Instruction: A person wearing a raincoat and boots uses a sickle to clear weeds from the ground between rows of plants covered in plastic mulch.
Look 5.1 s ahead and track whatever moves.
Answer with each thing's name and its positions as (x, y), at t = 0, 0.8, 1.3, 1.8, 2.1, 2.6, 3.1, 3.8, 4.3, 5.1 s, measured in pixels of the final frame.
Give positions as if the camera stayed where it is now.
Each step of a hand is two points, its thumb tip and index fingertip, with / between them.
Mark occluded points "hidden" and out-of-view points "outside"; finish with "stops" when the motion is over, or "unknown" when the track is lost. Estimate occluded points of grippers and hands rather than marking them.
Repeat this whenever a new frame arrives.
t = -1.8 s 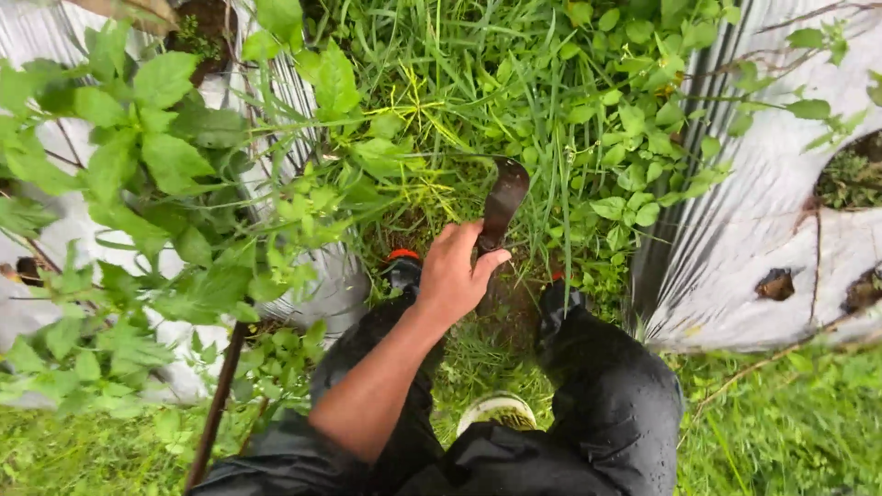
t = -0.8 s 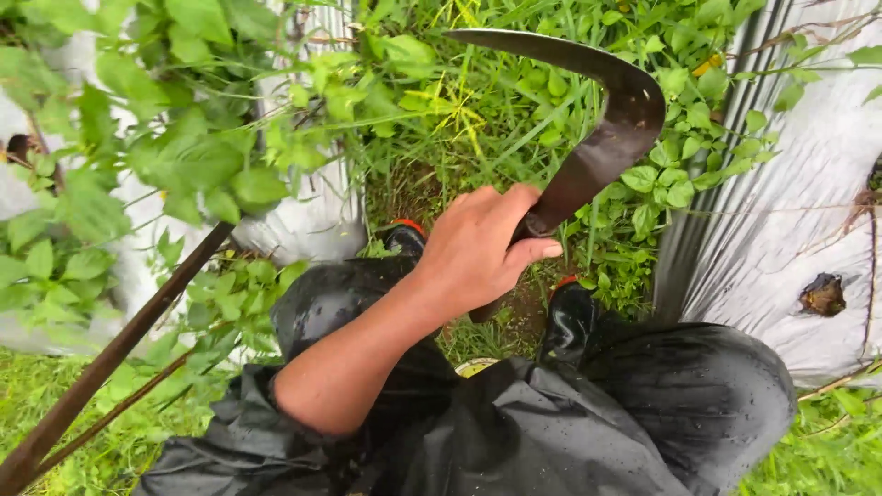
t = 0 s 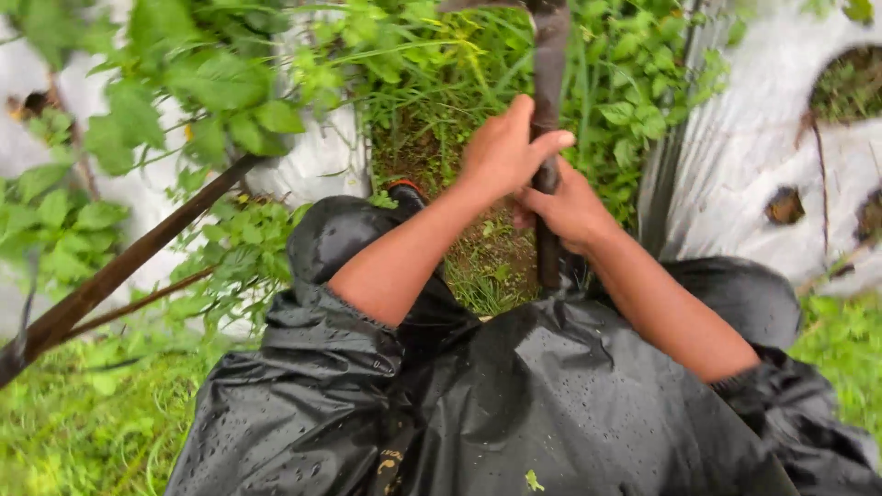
sickle with wooden handle: (546, 117) (525, 182) (546, 197) (571, 229) (574, 215) (540, 218) (515, 218) (582, 195) (690, 238) (658, 229)
left hand: (565, 138)/(540, 132) (511, 89)/(506, 84) (515, 110)/(515, 101) (528, 134)/(522, 121) (518, 148)/(514, 132) (521, 148)/(516, 131) (524, 155)/(517, 137) (538, 155)/(531, 139) (605, 235)/(605, 223) (590, 231)/(584, 228)
right hand: (513, 191)/(518, 175) (513, 213)/(519, 214) (525, 201)/(521, 216) (561, 214)/(548, 229) (559, 200)/(551, 221) (517, 220)/(510, 235) (486, 222)/(487, 244) (554, 219)/(553, 230) (670, 274)/(698, 278) (644, 255)/(669, 251)

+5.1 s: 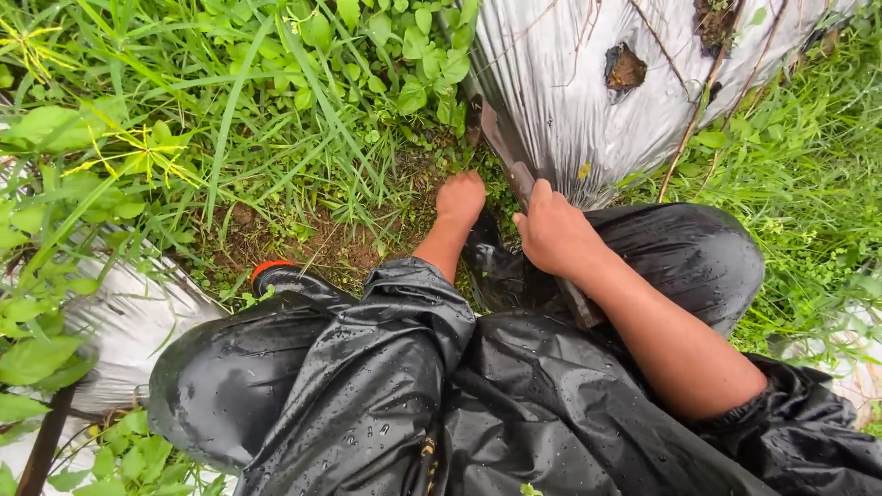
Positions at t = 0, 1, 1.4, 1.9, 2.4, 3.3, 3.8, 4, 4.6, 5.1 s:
sickle with wooden handle: (520, 174) (512, 185) (512, 167) (507, 176) (506, 182) (499, 195) (499, 182) (520, 175) (525, 194) (518, 200)
left hand: (474, 182)/(468, 180) (452, 185)/(458, 179) (460, 176)/(465, 170) (455, 176)/(458, 159) (452, 187)/(452, 174) (449, 188)/(448, 187) (450, 179)/(447, 172) (458, 187)/(455, 170) (491, 185)/(484, 191) (470, 190)/(473, 186)
right hand: (521, 212)/(544, 186) (517, 224)/(535, 212) (518, 207)/(538, 177) (512, 215)/(530, 186) (511, 221)/(529, 203) (508, 231)/(524, 209) (501, 224)/(521, 212) (526, 219)/(544, 191) (534, 234)/(548, 202) (527, 234)/(541, 217)

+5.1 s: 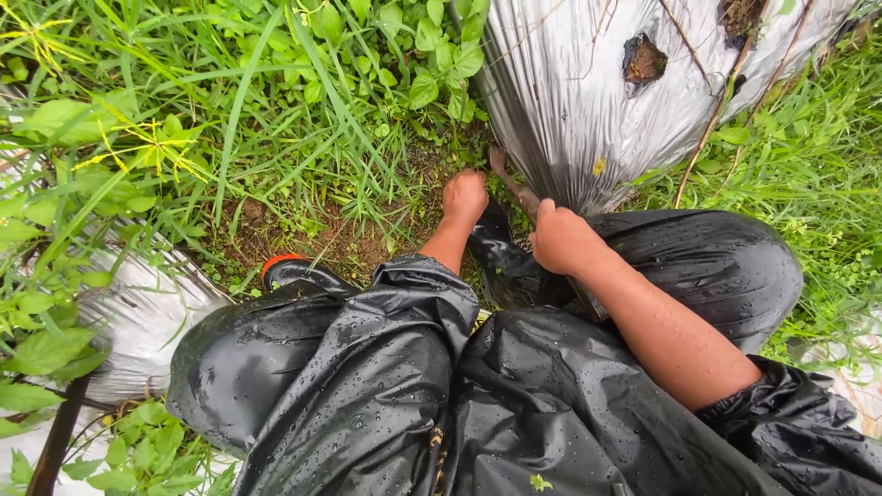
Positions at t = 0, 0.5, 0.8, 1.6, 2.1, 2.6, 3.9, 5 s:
sickle with wooden handle: (526, 197) (530, 160) (550, 110) (516, 79) (475, 58) (459, 37) (466, 97) (458, 120)
left hand: (478, 186)/(482, 182) (447, 162)/(445, 162) (481, 127)/(477, 122) (404, 110)/(404, 51) (406, 77)/(406, 65) (404, 80)/(410, 76) (400, 112)/(404, 116) (399, 117)/(388, 128)
right hand: (535, 232)/(550, 215) (535, 206)/(557, 180) (545, 164)/(578, 131) (511, 132)/(541, 102) (473, 109)/(495, 108) (456, 83)/(478, 84) (469, 133)/(488, 120) (467, 152)/(482, 138)

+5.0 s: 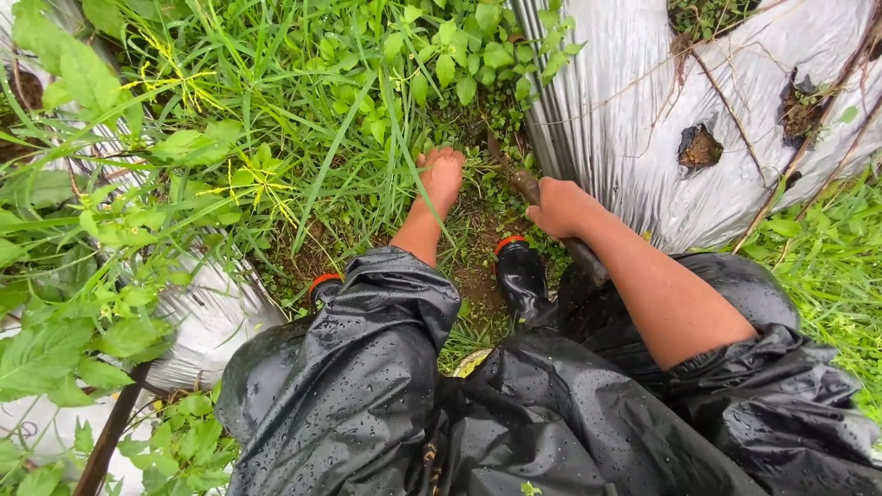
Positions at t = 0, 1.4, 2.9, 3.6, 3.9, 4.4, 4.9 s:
sickle with wooden handle: (521, 180) (585, 160) (610, 73) (560, 100) (526, 50) (504, 60) (527, 80)
left hand: (460, 162)/(448, 171) (471, 235)/(467, 239) (503, 76)/(516, 49) (459, 75)/(440, 50) (456, 79)/(444, 68) (452, 90)/(453, 94) (460, 103)/(451, 107)
right hand: (526, 211)/(540, 199) (583, 206)/(604, 203) (588, 134)/(615, 107) (554, 152)/(581, 131) (510, 106)/(537, 97) (500, 88)/(523, 82) (520, 125)/(541, 118)

